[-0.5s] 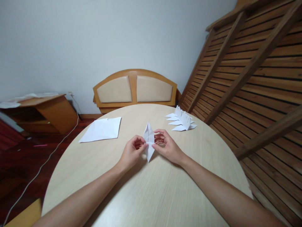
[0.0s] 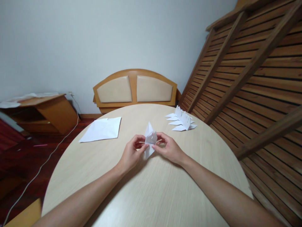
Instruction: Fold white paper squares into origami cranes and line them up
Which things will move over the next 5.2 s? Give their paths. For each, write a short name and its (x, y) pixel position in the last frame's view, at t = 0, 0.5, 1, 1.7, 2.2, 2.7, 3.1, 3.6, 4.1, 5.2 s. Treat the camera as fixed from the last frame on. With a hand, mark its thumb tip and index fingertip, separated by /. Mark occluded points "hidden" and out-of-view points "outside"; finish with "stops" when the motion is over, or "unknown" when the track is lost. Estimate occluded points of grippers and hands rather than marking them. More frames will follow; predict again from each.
white origami crane: (150, 141) (150, 140) (150, 142) (151, 151) (151, 153) (152, 153) (152, 153) (152, 153) (152, 154) (155, 156)
left hand: (149, 145)/(147, 140) (148, 144)/(150, 140) (148, 143)/(148, 145) (150, 148)/(150, 148) (149, 146)/(150, 147) (149, 146)/(151, 148) (149, 147)/(151, 149) (150, 147)/(152, 148) (149, 147)/(152, 148) (150, 147)/(153, 145)
right hand: (152, 146)/(150, 136) (151, 145)/(150, 140) (151, 144)/(153, 144) (152, 148)/(150, 147) (152, 144)/(148, 142) (153, 144)/(153, 144) (155, 141)/(153, 142) (154, 143)/(152, 144) (152, 145)/(150, 146) (153, 144)/(151, 141)

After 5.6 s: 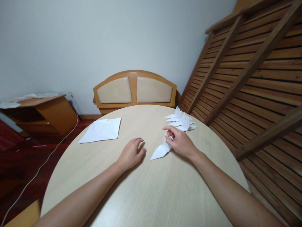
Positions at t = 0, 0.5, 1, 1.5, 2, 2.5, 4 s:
white origami crane: (166, 146) (186, 135) (188, 131) stops
white paper square: (102, 130) (102, 130) (102, 130) (119, 132) (155, 153) (151, 152) (148, 138)
left hand: (144, 148)/(145, 142) (141, 148)/(141, 140) (118, 136)/(113, 129) (136, 144)/(131, 141) (151, 161)/(156, 152) (143, 154)/(145, 143) (134, 138)/(132, 131)
right hand: (168, 136)/(163, 130) (190, 126)/(191, 120) (191, 124)/(193, 119) (174, 128)/(174, 124) (154, 152)/(150, 146) (158, 149)/(154, 144) (164, 140)/(163, 129)

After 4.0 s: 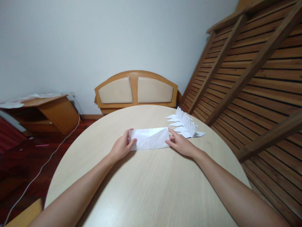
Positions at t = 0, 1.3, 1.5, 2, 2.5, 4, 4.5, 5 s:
white paper square: (150, 139) (153, 139) (147, 137) (151, 135) (154, 150) stops
left hand: (136, 138)/(133, 131) (146, 147)/(146, 147) (141, 143)/(137, 130) (146, 140)/(145, 141) (140, 142)/(146, 141) (150, 158)/(153, 151) (146, 148)/(148, 140) (146, 150)/(150, 145)
right hand: (166, 140)/(164, 130) (157, 145)/(153, 145) (162, 138)/(158, 138) (160, 136)/(159, 135) (161, 136)/(157, 137) (158, 157)/(154, 150) (158, 145)/(153, 141) (159, 146)/(154, 145)

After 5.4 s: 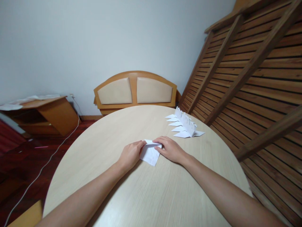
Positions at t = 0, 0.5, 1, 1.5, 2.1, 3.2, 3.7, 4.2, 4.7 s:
white paper square: (151, 152) (154, 147) (151, 144) (154, 144) (157, 151) (151, 152) (149, 150) (149, 148) (149, 147)
left hand: (141, 148)/(147, 145) (142, 143)/(149, 137) (140, 146)/(149, 141) (141, 146)/(146, 145) (144, 155)/(150, 144) (145, 155)/(150, 144) (148, 155)/(148, 142) (148, 156)/(147, 142) (147, 154)/(148, 145)
right hand: (156, 147)/(152, 143) (158, 141)/(152, 136) (157, 146)/(152, 146) (159, 140)/(158, 136) (160, 144)/(160, 131) (149, 167)/(145, 146) (149, 164)/(147, 144) (151, 157)/(150, 142) (153, 153)/(151, 148)

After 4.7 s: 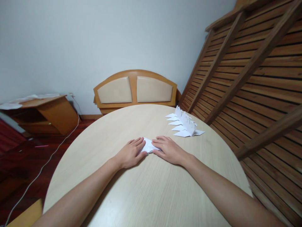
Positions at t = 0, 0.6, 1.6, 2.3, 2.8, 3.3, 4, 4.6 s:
white paper square: (149, 146) (149, 146) (150, 148) (155, 150) (152, 150) stops
left hand: (147, 153)/(148, 143) (146, 152)/(148, 146) (148, 148)/(147, 143) (154, 162)/(154, 143) (151, 160)/(151, 144) (148, 158)/(152, 150) (146, 154)/(148, 153) (145, 151)/(150, 147)
right hand: (153, 152)/(151, 147) (153, 152)/(149, 148) (155, 143)/(151, 141) (159, 136)/(155, 133) (154, 150)/(149, 142) (155, 153)/(150, 147) (154, 148)/(152, 149) (156, 145)/(153, 145)

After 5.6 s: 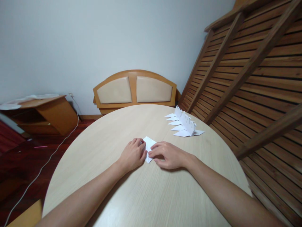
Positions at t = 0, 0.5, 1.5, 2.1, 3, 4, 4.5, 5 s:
white paper square: (150, 149) (152, 149) (154, 153) (154, 151) (154, 150) (153, 150) (153, 155) (153, 155)
left hand: (147, 150)/(147, 148) (147, 155)/(152, 149) (147, 163)/(156, 151) (146, 164)/(155, 147) (152, 165)/(156, 151) (148, 158)/(155, 152) (148, 155)/(151, 140) (147, 156)/(151, 140)
right hand: (156, 159)/(149, 161) (160, 151)/(153, 149) (156, 148)/(155, 144) (151, 159)/(150, 138) (159, 143)/(157, 143) (157, 150)/(152, 145) (156, 148)/(156, 149) (160, 152)/(156, 151)

